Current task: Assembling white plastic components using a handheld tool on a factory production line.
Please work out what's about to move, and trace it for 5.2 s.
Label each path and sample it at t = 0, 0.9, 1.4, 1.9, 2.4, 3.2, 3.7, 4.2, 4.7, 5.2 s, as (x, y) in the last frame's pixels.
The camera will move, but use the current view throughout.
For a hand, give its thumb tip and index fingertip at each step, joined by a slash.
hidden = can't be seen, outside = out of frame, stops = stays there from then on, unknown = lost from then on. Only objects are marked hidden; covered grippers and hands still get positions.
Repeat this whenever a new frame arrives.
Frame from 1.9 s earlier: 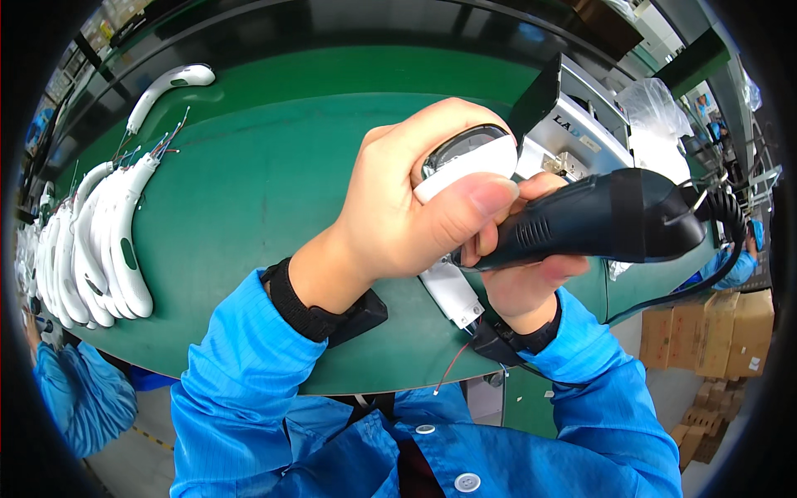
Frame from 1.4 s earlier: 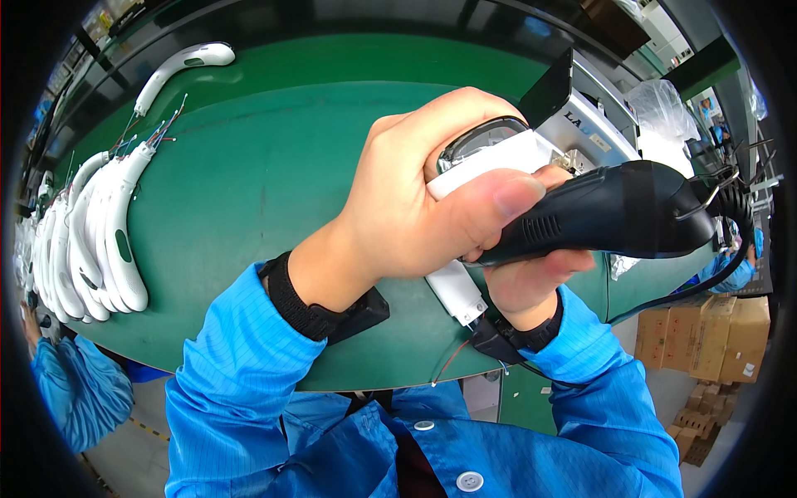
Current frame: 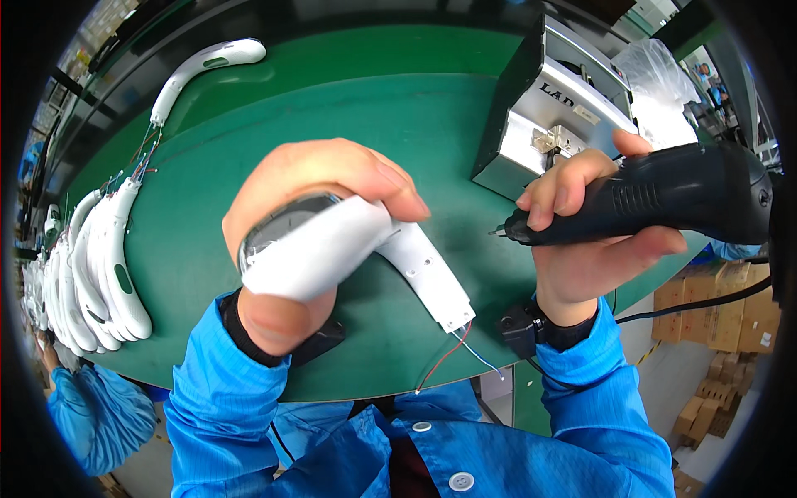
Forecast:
black electric screwdriver: (641, 197) (644, 174) (647, 134) (647, 134) (647, 134) (695, 154) (602, 119) (510, 270) (488, 276) (629, 298)
curved white plastic housing with wires: (389, 237) (277, 274) hidden outside outside (258, 386) (251, 327) (283, 311) (233, 374) hidden
left hand: (254, 395)/(380, 186) (234, 99)/(261, 87) (184, 206)/(200, 172) (159, 329)/(171, 302) (133, 283)/(160, 263) (421, 98)/(406, 100) (431, 112)/(410, 99) (453, 111)/(421, 96) (395, 142)/(399, 114) (288, 159)/(330, 107)
right hand: (695, 260)/(606, 115) (652, 238)/(569, 121) (332, 496)/(328, 483) outside outside/(661, 322) (749, 197)/(665, 97) (676, 122)/(569, 93) (641, 347)/(440, 192) (548, 353)/(388, 229) (632, 372)/(460, 205)

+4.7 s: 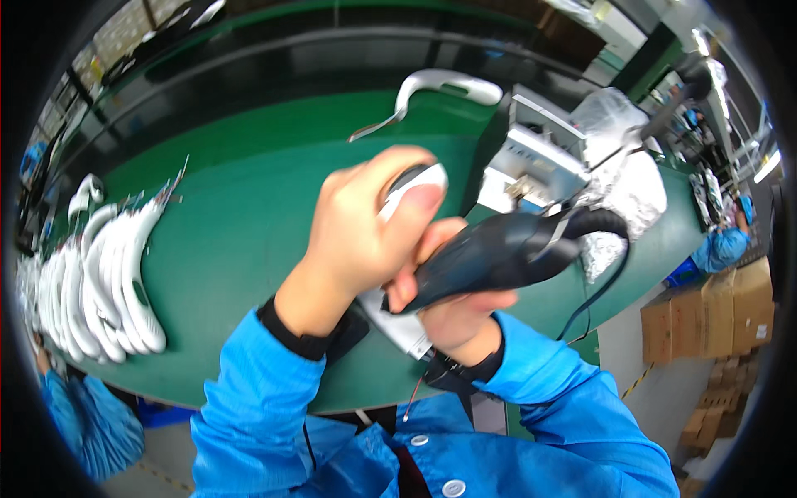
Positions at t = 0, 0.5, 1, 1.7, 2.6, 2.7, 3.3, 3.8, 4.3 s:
black electric screwdriver: (488, 258) (565, 252) (570, 236) (552, 225) (551, 216) (552, 217) (552, 211) (556, 211) (625, 196)
curved white plastic housing with wires: (380, 280) (477, 273) (339, 51) (388, 110) stops
curved white plastic housing with wires: (441, 81) (441, 81) (441, 81) (439, 73) (332, 322) (332, 322) (347, 302) (292, 322) (425, 253)
left hand: (435, 186)/(423, 171) (375, 191)/(376, 163) (353, 119)/(353, 97) (382, 90)/(392, 80) (325, 402)/(332, 387) (302, 322)/(310, 310) (289, 181)/(329, 164) (231, 193)/(266, 177) (476, 201)/(444, 139)
right hand: (532, 310)/(416, 248) (589, 309)/(467, 225) (567, 268)/(505, 221) (555, 264)/(495, 212) (591, 228)/(525, 179) (593, 229)/(527, 180) (585, 233)/(520, 183) (586, 228)/(526, 175) (661, 210)/(597, 157)

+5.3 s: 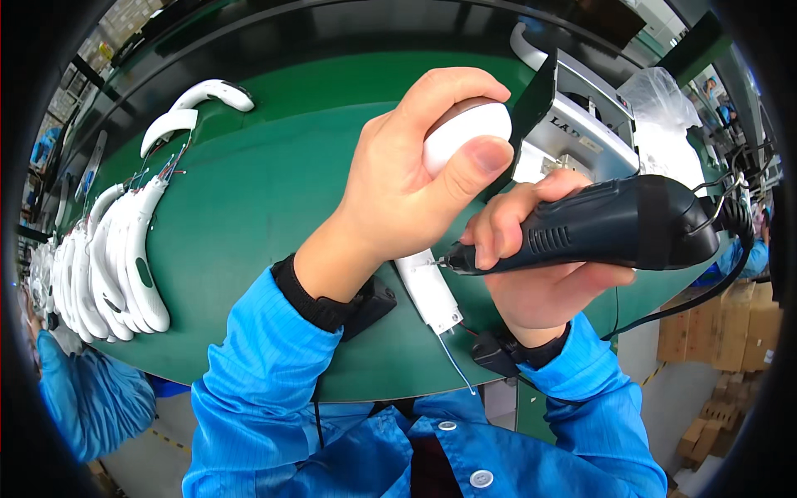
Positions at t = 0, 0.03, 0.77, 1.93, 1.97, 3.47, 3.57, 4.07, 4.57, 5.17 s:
black electric screwdriver: (592, 228) (590, 227) (555, 223) (628, 182) (621, 196) (662, 280) (660, 251) (625, 227) (611, 205) (599, 196)
curved white plastic housing with wires: (421, 243) (419, 243) (414, 255) (411, 243) (405, 251) (325, 163) (338, 54) (520, 8) stops
short white plastic cover: (167, 124) (167, 124) (167, 124) (167, 124) (167, 124) (167, 124) (218, 97) (343, 59) (72, 202) hidden
left hand: (509, 154)/(491, 91) (510, 155)/(491, 90) (508, 165)/(493, 107) (480, 145)/(465, 89) (484, 143)/(472, 89) (338, 55)/(308, 25) outside (318, 76)/(329, 41) (67, 206)/(86, 192) (33, 245)/(32, 246)
right hand: (655, 298)/(535, 180) (650, 297)/(531, 181) (595, 280)/(490, 191) (664, 196)/(579, 148) (669, 228)/(573, 154) (687, 341)/(642, 214) (686, 311)/(642, 206) (651, 275)/(590, 183) (638, 234)/(593, 166) (623, 216)/(582, 154)

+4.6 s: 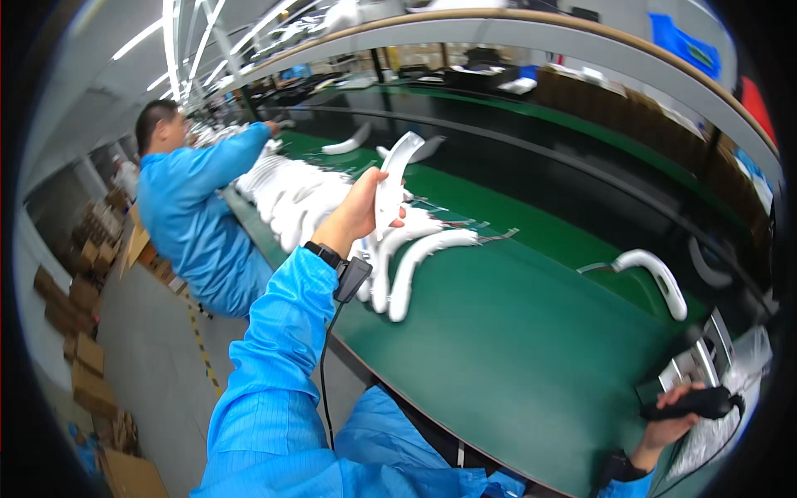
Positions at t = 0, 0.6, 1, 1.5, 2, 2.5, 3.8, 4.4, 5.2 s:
black electric screwdriver: (691, 405) (688, 398) (692, 405) (683, 411) (688, 411) (695, 406) (722, 358) (686, 396) (729, 406)
curved white plastic housing with wires: (658, 270) (658, 270) (658, 270) (691, 295) (640, 264) (538, 366) (631, 378) stops
left hand: (383, 173)/(402, 182) (300, 145)/(292, 142) (611, 280)/(614, 244) (655, 305)/(652, 284) (598, 266)/(586, 270) (494, 458)/(509, 433) (668, 337)/(669, 325) (672, 339)/(672, 332) (670, 343)/(669, 331)
right hand: (696, 422)/(694, 381) (693, 410)/(692, 372) (692, 422)/(694, 383) (691, 433)/(689, 390) (685, 424)/(688, 388) (700, 422)/(696, 380) (735, 360)/(715, 343) (687, 424)/(667, 375) unknown

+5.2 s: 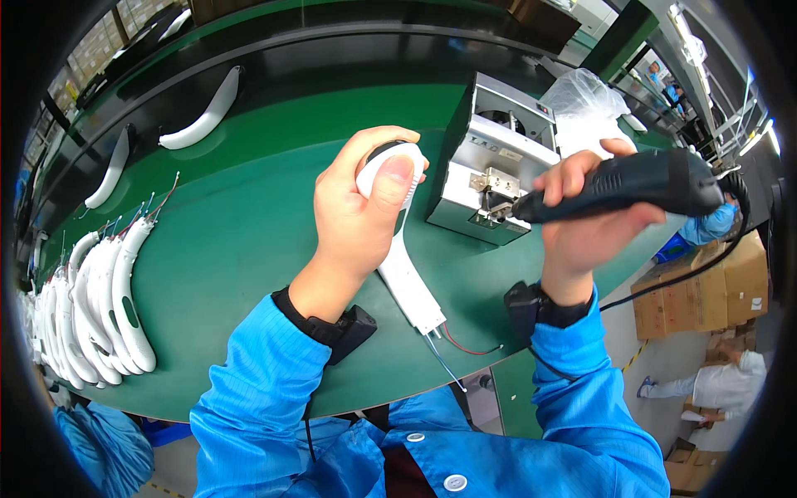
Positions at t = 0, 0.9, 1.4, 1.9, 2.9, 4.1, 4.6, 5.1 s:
black electric screwdriver: (616, 187) (477, 227) (519, 246) (534, 235) (554, 206) (542, 220) (512, 248) (495, 257)
curved white plastic housing with wires: (392, 249) (379, 262) (354, 246) (458, 70) (458, 70) (458, 70) (458, 70) hidden
curved white plastic housing with wires: (208, 120) (208, 120) (208, 120) (274, 96) (313, 312) (364, 279) (359, 292) (357, 291)
left hand: (409, 159)/(409, 140) (418, 151)/(416, 135) (388, 157)/(362, 135) (345, 86)/(334, 67) (297, 296)/(308, 274) (402, 187)/(407, 144) (421, 233)/(431, 171) (415, 209)/(422, 163)
right hand: (665, 235)/(595, 143) (523, 279)/(424, 210) (577, 293)/(488, 213) (572, 277)/(497, 209) (574, 235)/(519, 167) (612, 254)/(498, 180) (580, 312)/(465, 218) (533, 319)/(433, 237)

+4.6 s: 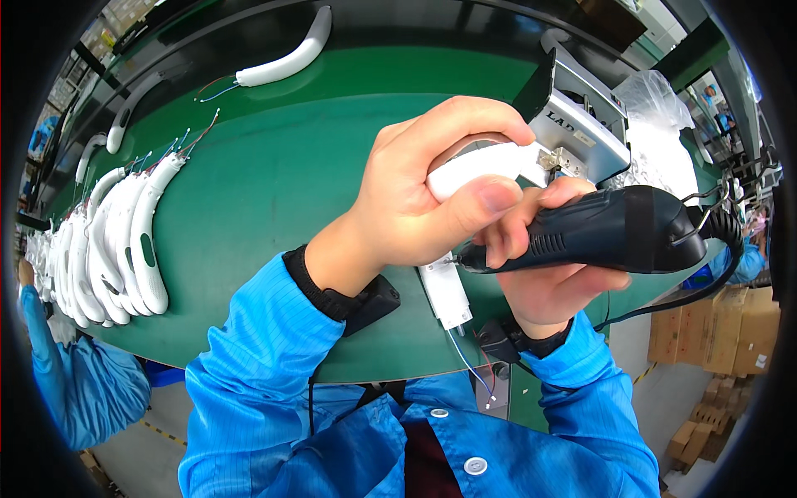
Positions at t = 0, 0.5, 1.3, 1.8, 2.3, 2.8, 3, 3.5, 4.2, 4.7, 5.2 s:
black electric screwdriver: (588, 234) (570, 240) (668, 155) (587, 234) (539, 248) (652, 243) (637, 237) (627, 225) (614, 205) (606, 212) (602, 167)
curved white plastic housing with wires: (438, 255) (428, 254) (466, 241) (418, 245) (409, 256) outside outside (610, 53) stops
curved white plastic housing with wires: (295, 59) (295, 59) (295, 59) (295, 59) (295, 59) (295, 59) (295, 59) outside (288, 239) (302, 238) (302, 238)
curved white plastic housing with wires: (128, 107) (128, 107) (128, 107) (128, 107) (128, 107) (128, 107) (128, 107) (128, 107) (128, 107) (239, 18) (187, 11)
left hand: (519, 196)/(518, 133) (507, 169)/(507, 123) (519, 177)/(504, 122) (510, 158)/(504, 112) (502, 152)/(497, 115) outside outside (391, 18)/(402, 21) (274, 284)/(306, 273) (254, 82)/(229, 71) (206, 137)/(183, 104)
right hand: (641, 317)/(542, 192) (598, 316)/(503, 207) (707, 189)/(641, 116) (650, 310)/(537, 189) (582, 327)/(479, 218) (677, 317)/(642, 205) (653, 294)/(609, 195) (640, 273)/(584, 185) (643, 251)/(588, 163) (633, 254)/(581, 172) (607, 238)/(635, 190)

